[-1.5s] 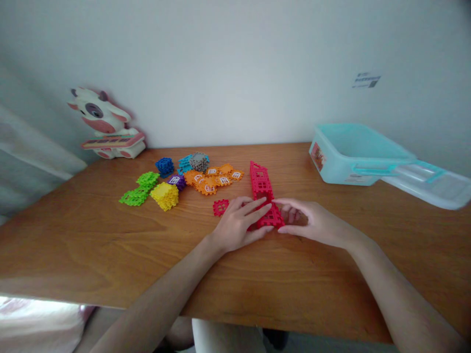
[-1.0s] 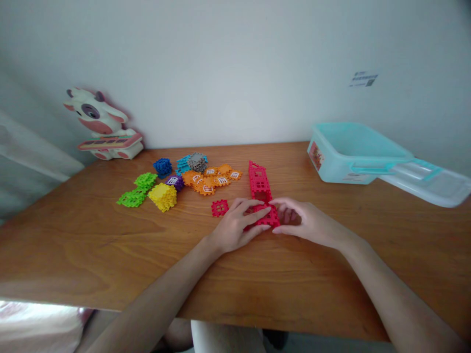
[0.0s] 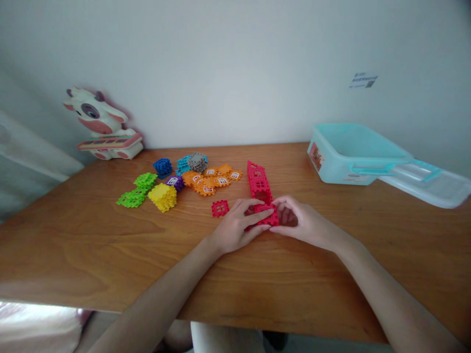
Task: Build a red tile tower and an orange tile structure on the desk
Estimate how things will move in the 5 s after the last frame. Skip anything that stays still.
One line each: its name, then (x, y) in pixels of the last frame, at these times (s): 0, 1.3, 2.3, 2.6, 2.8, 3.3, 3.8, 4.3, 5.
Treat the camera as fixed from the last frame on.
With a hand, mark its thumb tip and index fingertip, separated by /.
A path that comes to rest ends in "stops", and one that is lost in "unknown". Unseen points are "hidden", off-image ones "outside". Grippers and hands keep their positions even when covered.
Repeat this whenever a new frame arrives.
red tile tower: (261, 195) (260, 194) (274, 189) (273, 190) (273, 189) (272, 191) (268, 188) (270, 189) (271, 190)
left hand: (266, 228)/(273, 213) (266, 227)/(272, 208) (253, 220)/(259, 214) (253, 222)/(259, 219) (254, 222)/(260, 219) (254, 223)/(260, 220) (255, 224)/(259, 221) (250, 221)/(255, 217) (241, 212)/(242, 206)
right hand: (271, 227)/(272, 208) (272, 223)/(269, 204) (283, 204)/(289, 198) (284, 205)/(291, 201) (284, 205)/(291, 198) (284, 199)/(288, 194) (276, 193)/(286, 182) (259, 180)/(266, 177) (271, 173)/(272, 184)

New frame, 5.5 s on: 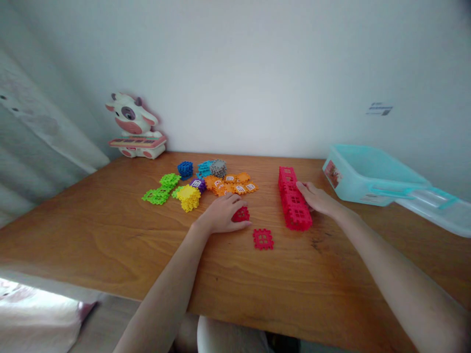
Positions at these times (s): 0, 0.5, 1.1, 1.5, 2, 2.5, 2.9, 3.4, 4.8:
red square tile: (241, 215) (245, 213) (248, 206) (250, 208) (245, 207) (247, 209) (250, 210) (254, 217) (258, 204)
left hand: (249, 223)/(247, 208) (249, 222)/(249, 209) (252, 205)/(254, 207) (257, 209)/(256, 209) (251, 209)/(251, 203) (253, 213)/(253, 202) (254, 218)/(255, 202) (259, 228)/(258, 211) (255, 207)/(261, 207)
right hand: (297, 183)/(297, 190) (319, 192)/(315, 198) (321, 189)/(316, 198) (321, 188)/(316, 198) (323, 189)/(314, 198) (322, 190)/(314, 199) (324, 189)/(316, 197) (328, 191)/(319, 200) (307, 235)/(313, 216)

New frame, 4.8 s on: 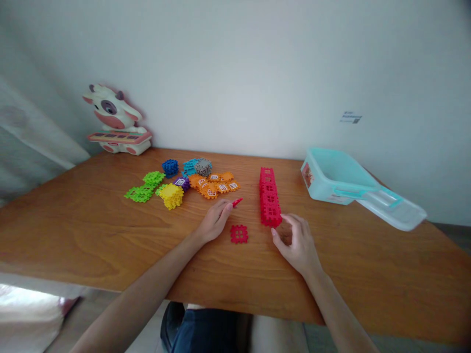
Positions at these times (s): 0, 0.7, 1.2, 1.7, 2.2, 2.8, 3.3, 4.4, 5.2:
red tile tower: (269, 197) (268, 201) (264, 201) stops
red square tile: (236, 203) (237, 203) (236, 201) (241, 210) (249, 204) (255, 213) (257, 219) (260, 223) (260, 222)
left hand: (231, 206)/(239, 206) (233, 204)/(239, 206) (234, 205)/(238, 201) (243, 217)/(241, 203) (250, 213)/(247, 198) (250, 224)/(251, 204) (243, 220)/(253, 209) (253, 229)/(262, 210) (253, 229)/(264, 214)
right hand: (275, 231)/(281, 215) (260, 186)/(271, 180) (266, 186)/(267, 187) (271, 189)/(272, 190) (272, 196)/(272, 194) (258, 216)/(261, 215) (260, 221)/(259, 217) (264, 224)/(260, 221) (264, 223)/(262, 222)

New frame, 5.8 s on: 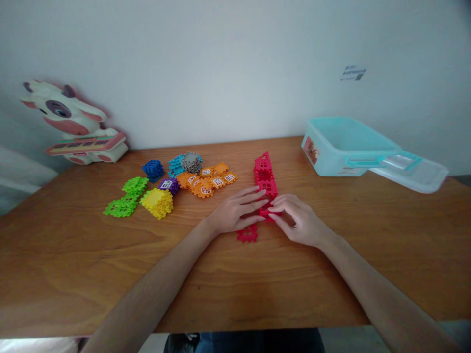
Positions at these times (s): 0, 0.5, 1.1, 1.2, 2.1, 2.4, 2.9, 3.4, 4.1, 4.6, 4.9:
red square tile: (269, 214) (267, 213) (267, 213) (267, 213) (281, 196) (279, 204) (269, 214) (269, 212) stops
right hand: (273, 215)/(269, 213) (273, 215)/(269, 213) (274, 215)/(269, 213) (274, 215)/(269, 213) (286, 197)/(283, 190) (282, 208)/(276, 199) (273, 213)/(272, 212) (274, 212)/(270, 210) (274, 213)/(269, 206) (275, 216)/(270, 193) (275, 215)/(270, 194)

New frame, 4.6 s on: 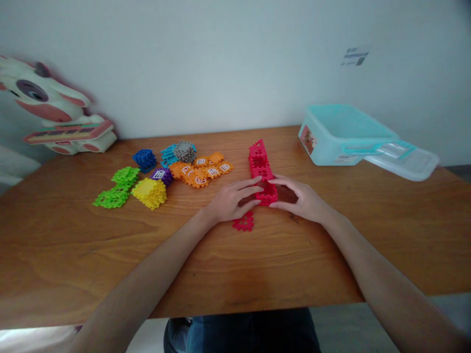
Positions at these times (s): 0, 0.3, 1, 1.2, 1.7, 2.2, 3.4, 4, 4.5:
red tile tower: (262, 174) (262, 172) (261, 172) (260, 172) (260, 172) (258, 173) (264, 179) (274, 181) (277, 182)
red square tile: (266, 199) (266, 198) (263, 196) (262, 197) (261, 196) (255, 198) (246, 201) hidden hidden
left hand: (258, 203)/(264, 193) (258, 202)/(263, 192) (258, 202)/(258, 196) (258, 201)/(257, 196) (258, 200)/(256, 195) (256, 203)/(252, 194) (250, 216)/(252, 194) (236, 201)/(239, 189) (236, 198)/(241, 196)
right hand: (272, 204)/(267, 181) (272, 203)/(267, 183) (269, 201)/(262, 184) (269, 201)/(262, 184) (267, 202)/(261, 182) (263, 204)/(257, 183) (261, 204)/(249, 200) (243, 193)/(239, 192) (242, 190)/(239, 189)

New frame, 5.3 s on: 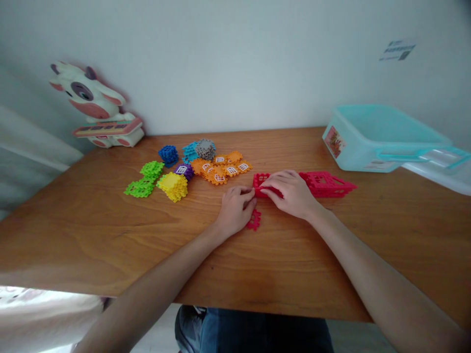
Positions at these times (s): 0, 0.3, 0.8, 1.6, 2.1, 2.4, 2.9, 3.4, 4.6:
red tile tower: (303, 184) (304, 185) (291, 185) (287, 186) (287, 189) (280, 184) (275, 184) (270, 180) (247, 156)
left hand: (254, 201)/(259, 195) (261, 209)/(254, 184) (260, 194)/(255, 180) (252, 195)/(251, 186) (260, 200)/(253, 183) (255, 199)/(248, 180) (243, 200)/(240, 180) (246, 199)/(239, 175) (245, 192)/(232, 175)
right hand: (263, 189)/(261, 190) (270, 195)/(265, 195) (270, 198)/(270, 172) (273, 196)/(273, 170) (269, 202)/(269, 178) (284, 196)/(289, 170) (301, 188)/(303, 175) (307, 178)/(306, 171) (252, 227)/(246, 212)

